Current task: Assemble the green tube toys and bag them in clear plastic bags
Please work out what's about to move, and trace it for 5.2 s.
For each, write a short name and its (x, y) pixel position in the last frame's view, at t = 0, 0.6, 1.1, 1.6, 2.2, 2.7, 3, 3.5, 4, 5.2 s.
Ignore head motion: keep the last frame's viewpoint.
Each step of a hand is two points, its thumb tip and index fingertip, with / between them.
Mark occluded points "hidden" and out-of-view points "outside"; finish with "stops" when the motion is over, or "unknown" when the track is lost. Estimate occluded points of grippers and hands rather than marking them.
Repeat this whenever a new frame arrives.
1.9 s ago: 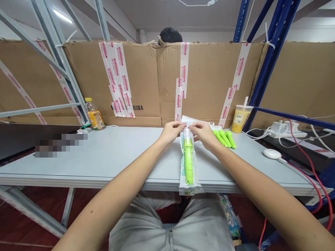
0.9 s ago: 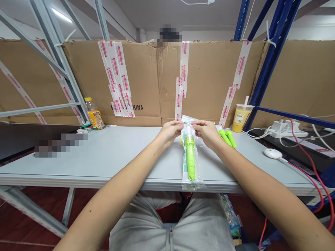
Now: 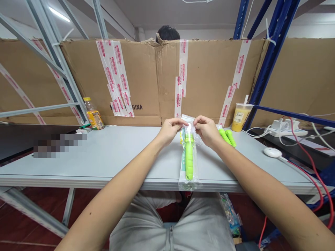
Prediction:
bagged green tube toy: (189, 155) (188, 156) (186, 155) (190, 154) (191, 147) (159, 123) (157, 123) (161, 127) stops
left hand: (185, 125)/(187, 126) (182, 127)/(184, 127) (190, 122)/(186, 128) (188, 121)/(188, 130) (181, 118)/(183, 123) (145, 121)/(145, 121) (147, 120)/(146, 120) (153, 126)/(151, 125) (176, 128)/(178, 129) (185, 134)/(187, 130)
right hand: (194, 127)/(195, 125) (196, 123)/(197, 126) (191, 125)/(202, 123) (188, 123)/(191, 130) (191, 122)/(194, 126) (196, 119)/(202, 121) (195, 119)/(201, 122) (196, 120)/(201, 122) (207, 117)/(207, 121) unknown

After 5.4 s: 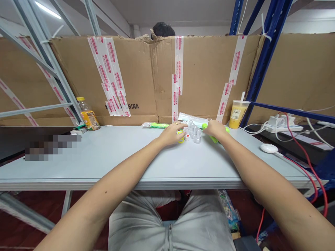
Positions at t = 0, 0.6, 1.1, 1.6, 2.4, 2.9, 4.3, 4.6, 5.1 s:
green tube handle: (211, 135) (214, 123) (203, 144) (205, 142) (206, 140) (202, 137) (200, 132) (201, 140) (195, 133)
white insert with red tip: (187, 134) (186, 133) (183, 125) (179, 126) (186, 131) (184, 130) (187, 122) (188, 128) (188, 126)
left hand: (185, 133)/(188, 128) (186, 130)/(183, 128) (182, 117)/(175, 122) (178, 119)/(173, 119) (187, 132)/(183, 134) (189, 130)/(186, 132) (193, 121)/(187, 127) (194, 126)/(189, 129) (187, 126)/(186, 129)
right hand: (205, 131)/(209, 127) (210, 117)/(213, 118) (198, 143)/(197, 142) (199, 141)/(198, 142) (199, 140)/(199, 142) (192, 140)/(186, 132) (187, 122)/(192, 121) (184, 135)/(188, 130) (185, 136)/(184, 122)

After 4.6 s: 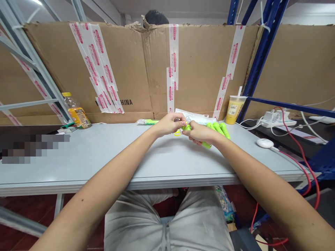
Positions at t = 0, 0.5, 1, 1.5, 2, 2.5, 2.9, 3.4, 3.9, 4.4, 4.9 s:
green tube handle: (197, 137) (191, 129) (198, 130) (197, 132) (194, 134) (196, 133) (194, 132) stops
white insert with red tip: (184, 124) (183, 122) (183, 120) (182, 120) hidden hidden hidden hidden hidden hidden (177, 120)
left hand: (190, 122)/(185, 125) (182, 122)/(181, 125) (186, 121)/(186, 123) (183, 122)/(182, 125) (184, 121)/(184, 121) (186, 124)/(185, 124) (184, 123)/(187, 121) (183, 124)/(187, 120) (183, 123)/(187, 119) (184, 122)/(184, 122) (180, 119)/(179, 121)
right hand: (179, 131)/(184, 126) (181, 132)/(180, 118) (184, 124)/(187, 117) (182, 129)/(185, 120) (181, 138)/(182, 128) (185, 124)/(188, 130) (186, 125)/(188, 129) (186, 124)/(187, 125) (185, 122)/(184, 126) stops

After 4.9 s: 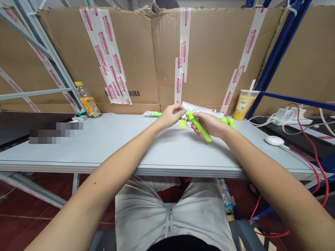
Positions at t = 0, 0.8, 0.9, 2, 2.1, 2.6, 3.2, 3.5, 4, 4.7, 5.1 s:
green tube handle: (199, 127) (196, 130) (195, 131) (205, 120) (208, 118) (208, 118) (203, 131) stops
white insert with red tip: (185, 112) (180, 116) (179, 116) (201, 95) (205, 92) (204, 93) (185, 116) (186, 116) (188, 117) (186, 119) (186, 120)
clear plastic dome cap: hidden hidden hidden hidden hidden (196, 124) (174, 108) (182, 112) (186, 116) (184, 117) (184, 119)
left hand: (188, 112)/(186, 114) (181, 107)/(180, 104) (181, 106)/(180, 104) (190, 121)/(194, 117) (196, 125)/(202, 121) (197, 124)/(199, 121) (173, 104)/(171, 103) (184, 109)/(182, 107) (189, 113)/(189, 109) (186, 114)/(184, 116) (188, 111)/(179, 122)
right hand: (192, 115)/(191, 120) (188, 119)/(188, 124) (186, 121)/(187, 125) (201, 101)/(198, 107) (204, 99)/(201, 106) (203, 99)/(200, 106) (187, 119)/(190, 124) (187, 120)/(190, 124) (190, 112)/(189, 123) (187, 116)/(189, 125) (186, 122)/(191, 125)

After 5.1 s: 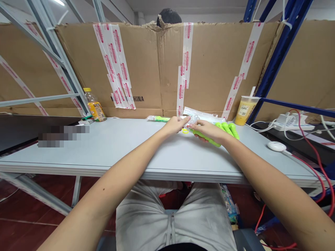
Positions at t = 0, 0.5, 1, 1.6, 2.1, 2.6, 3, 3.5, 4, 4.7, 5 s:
green tube handle: (205, 137) (204, 131) (202, 129) (203, 129) (203, 130) (201, 128) (205, 132) (196, 126) (200, 132) (196, 134) (197, 135)
white insert with red tip: (188, 125) (185, 120) (185, 121) (186, 121) (186, 121) (185, 119) (187, 120) (181, 118) (184, 120) (182, 123) (182, 122)
clear plastic dome cap: (187, 123) (184, 119) (184, 120) (185, 119) (185, 120) (184, 118) (186, 118) (180, 117) (183, 119) (181, 122) (180, 121)
left hand: (191, 116)/(182, 126) (190, 115)/(184, 119) (187, 113)/(179, 119) (189, 113)/(182, 119) (186, 112)/(179, 118) (188, 111)/(181, 117) (191, 114)/(184, 118) (181, 109)/(176, 118) (188, 110)/(179, 118) (182, 113)/(175, 119) (180, 112)/(174, 118)
right hand: (189, 126)/(193, 130) (192, 130)/(196, 130) (189, 131)/(193, 124) (191, 125)/(197, 130) (187, 130)/(193, 127) (189, 127)/(193, 129) (195, 119)/(191, 134) (188, 126)/(191, 123) (188, 125)/(191, 132) (184, 131)/(190, 135) (183, 129)/(187, 136)

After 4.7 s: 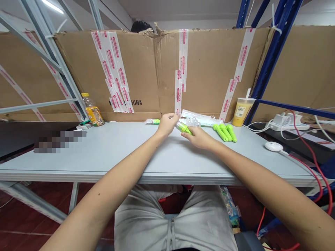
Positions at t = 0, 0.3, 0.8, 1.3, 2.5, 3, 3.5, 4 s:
green tube handle: (194, 136) (195, 137) (187, 133) (170, 126) (171, 110) (173, 111) (185, 114) (187, 115)
white insert with red tip: (180, 125) (179, 125) (175, 114) (156, 114) (151, 108) (154, 109) (165, 110) (168, 109)
clear plastic dome cap: (178, 125) (178, 124) (174, 112) (154, 112) (149, 108) (152, 109) (164, 109) (167, 109)
left hand: (180, 116)/(173, 122) (178, 115)/(171, 121) (182, 109)/(178, 116) (161, 109)/(160, 115) (156, 101)/(155, 107) (160, 102)/(158, 108) (172, 108)/(167, 110) (173, 111)/(169, 108)
right hand: (182, 133)/(189, 137) (181, 132)/(185, 138) (182, 129)/(185, 132) (204, 123)/(205, 115) (202, 118)/(203, 109) (199, 120)/(199, 112) (198, 121)/(198, 113) (197, 123)/(196, 113)

